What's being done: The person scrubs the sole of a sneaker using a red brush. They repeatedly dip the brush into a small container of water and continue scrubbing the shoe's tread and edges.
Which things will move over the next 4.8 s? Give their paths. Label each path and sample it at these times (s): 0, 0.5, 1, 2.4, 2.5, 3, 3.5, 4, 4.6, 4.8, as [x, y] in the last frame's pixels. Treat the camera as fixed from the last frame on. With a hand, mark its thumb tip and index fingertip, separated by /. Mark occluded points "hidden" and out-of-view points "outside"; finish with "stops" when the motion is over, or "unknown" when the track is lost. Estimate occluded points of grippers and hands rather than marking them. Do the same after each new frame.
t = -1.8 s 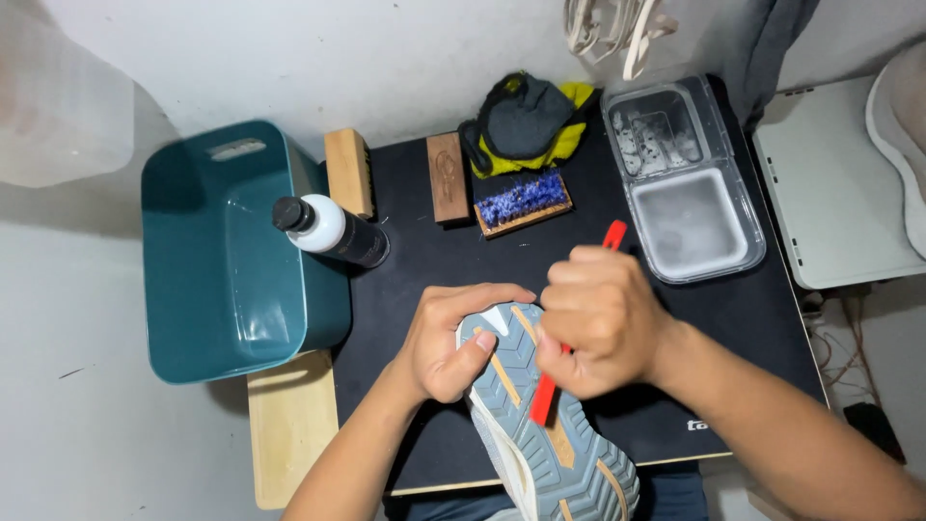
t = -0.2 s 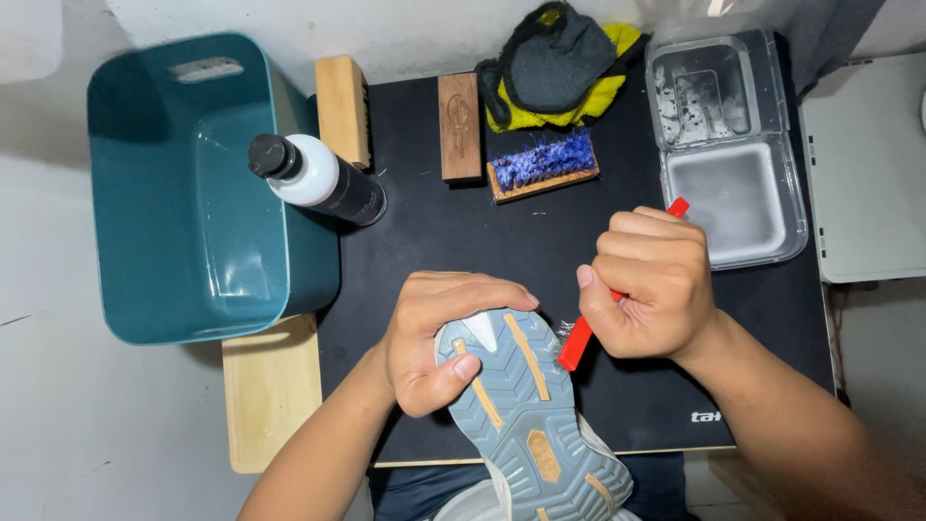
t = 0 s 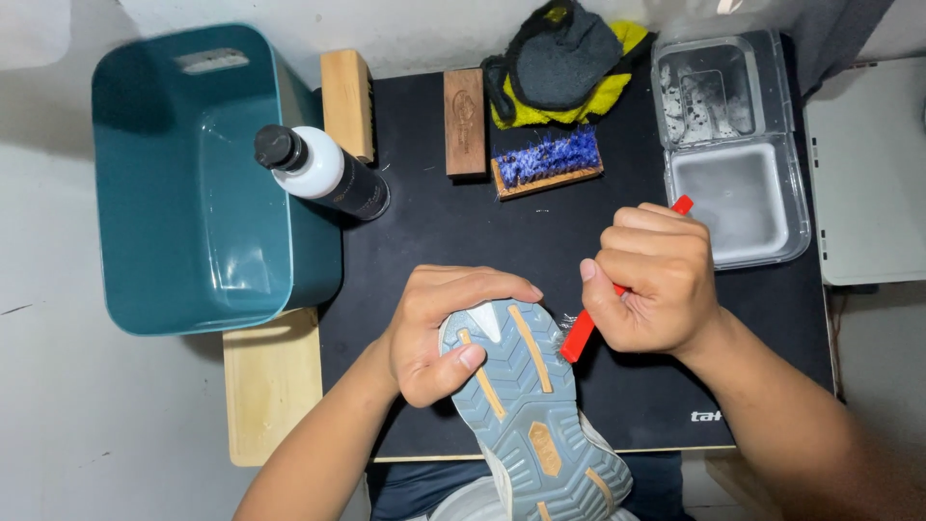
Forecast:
white sneaker with gray and orange sole: [537, 433] [536, 426] [535, 446] [563, 439] [560, 436] [561, 438] [561, 452] [563, 444] [555, 454] [554, 450]
red-handled brush: [627, 281] [613, 274] [630, 404] [668, 389] [691, 390] [644, 385] [646, 387] [678, 342] [683, 348] [679, 340]
left hand: [481, 353]/[540, 298] [488, 338]/[535, 284] [484, 342]/[529, 297] [501, 337]/[539, 293] [501, 337]/[540, 294] [506, 340]/[543, 299] [504, 352]/[547, 301] [508, 347]/[553, 295] [501, 366]/[550, 314] [504, 358]/[550, 309]
right hand: [587, 252]/[632, 302] [579, 241]/[612, 300] [608, 353]/[651, 409] [642, 344]/[655, 409] [658, 344]/[671, 414] [613, 343]/[637, 408] [610, 350]/[642, 408] [627, 316]/[664, 372] [653, 314]/[685, 374] [646, 308]/[677, 364]

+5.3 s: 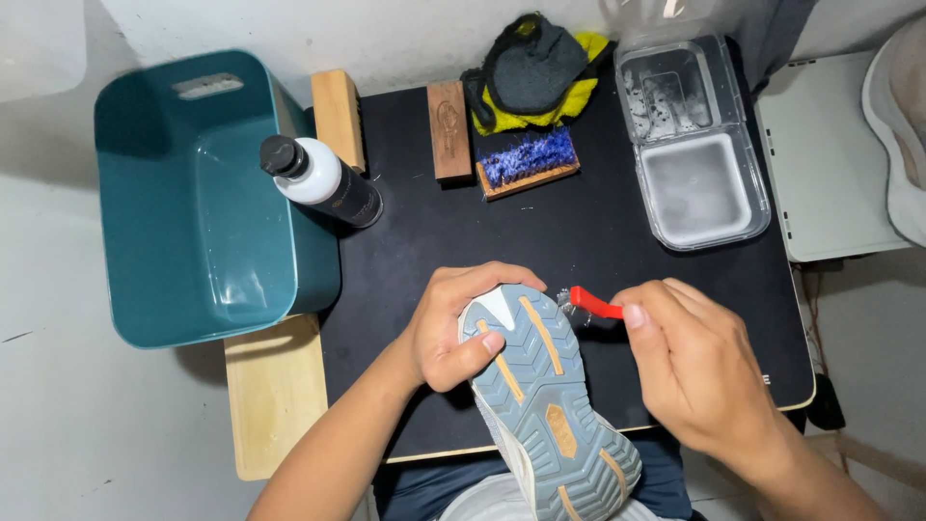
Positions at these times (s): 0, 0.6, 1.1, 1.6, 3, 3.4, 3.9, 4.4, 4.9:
white sneaker with gray and orange sole: [553, 415] [543, 427] [543, 420] [549, 417] [537, 424] [491, 449] [468, 427] [464, 425] [472, 427]
red-handled brush: [644, 330] [590, 380] [592, 376] [629, 417] [668, 431] [708, 381] [598, 352] [602, 275] [570, 339]
left hand: [501, 333]/[540, 293] [489, 342]/[521, 292] [493, 326]/[519, 287] [498, 327]/[522, 286] [494, 336]/[528, 296] [518, 345]/[561, 336] [528, 323]/[555, 341] [526, 321]/[550, 339] [533, 320]/[542, 342]
right hand: [634, 311]/[629, 315] [598, 384]/[546, 325] [596, 397]/[551, 314] [633, 433]/[580, 350] [671, 420]/[624, 370] [679, 349]/[725, 409] [558, 351]/[588, 369] [554, 302]/[586, 318] [546, 336]/[568, 340]

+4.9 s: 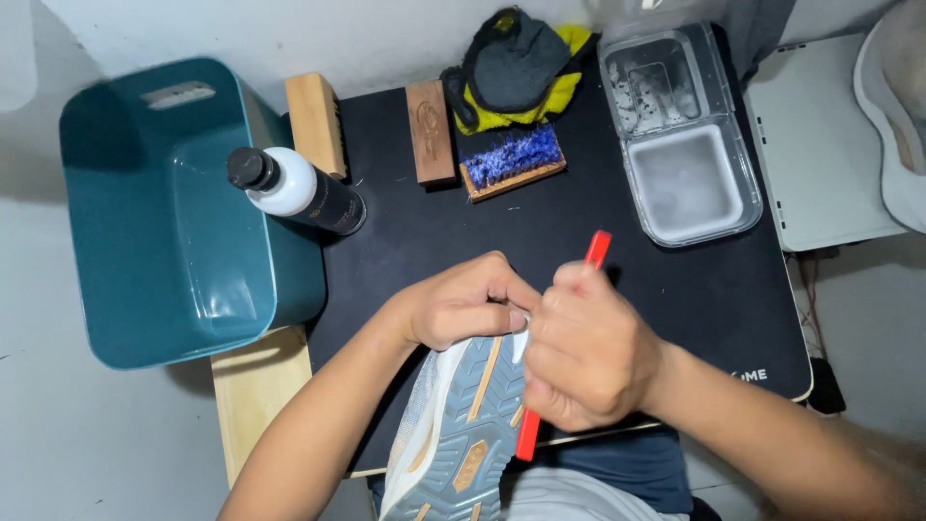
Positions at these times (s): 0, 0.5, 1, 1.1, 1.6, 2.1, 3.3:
white sneaker with gray and orange sole: [466, 439] [472, 435] [478, 436] [472, 438] [484, 441] [480, 448] [492, 461]
red-handled brush: [563, 346] [590, 311] [610, 276] [587, 324] [615, 308] [600, 349] [620, 327]
left hand: [525, 326]/[536, 346] [517, 310]/[554, 329] [517, 316]/[560, 325] [516, 318]/[566, 316] [533, 321]/[580, 317] [522, 323]/[572, 321] [534, 331]/[573, 334]
right hand: [537, 345]/[562, 346] [549, 332]/[570, 343] [564, 301]/[588, 318] [550, 341]/[572, 356] [578, 311]/[606, 330] [566, 353]/[585, 370] [583, 324]/[612, 341]

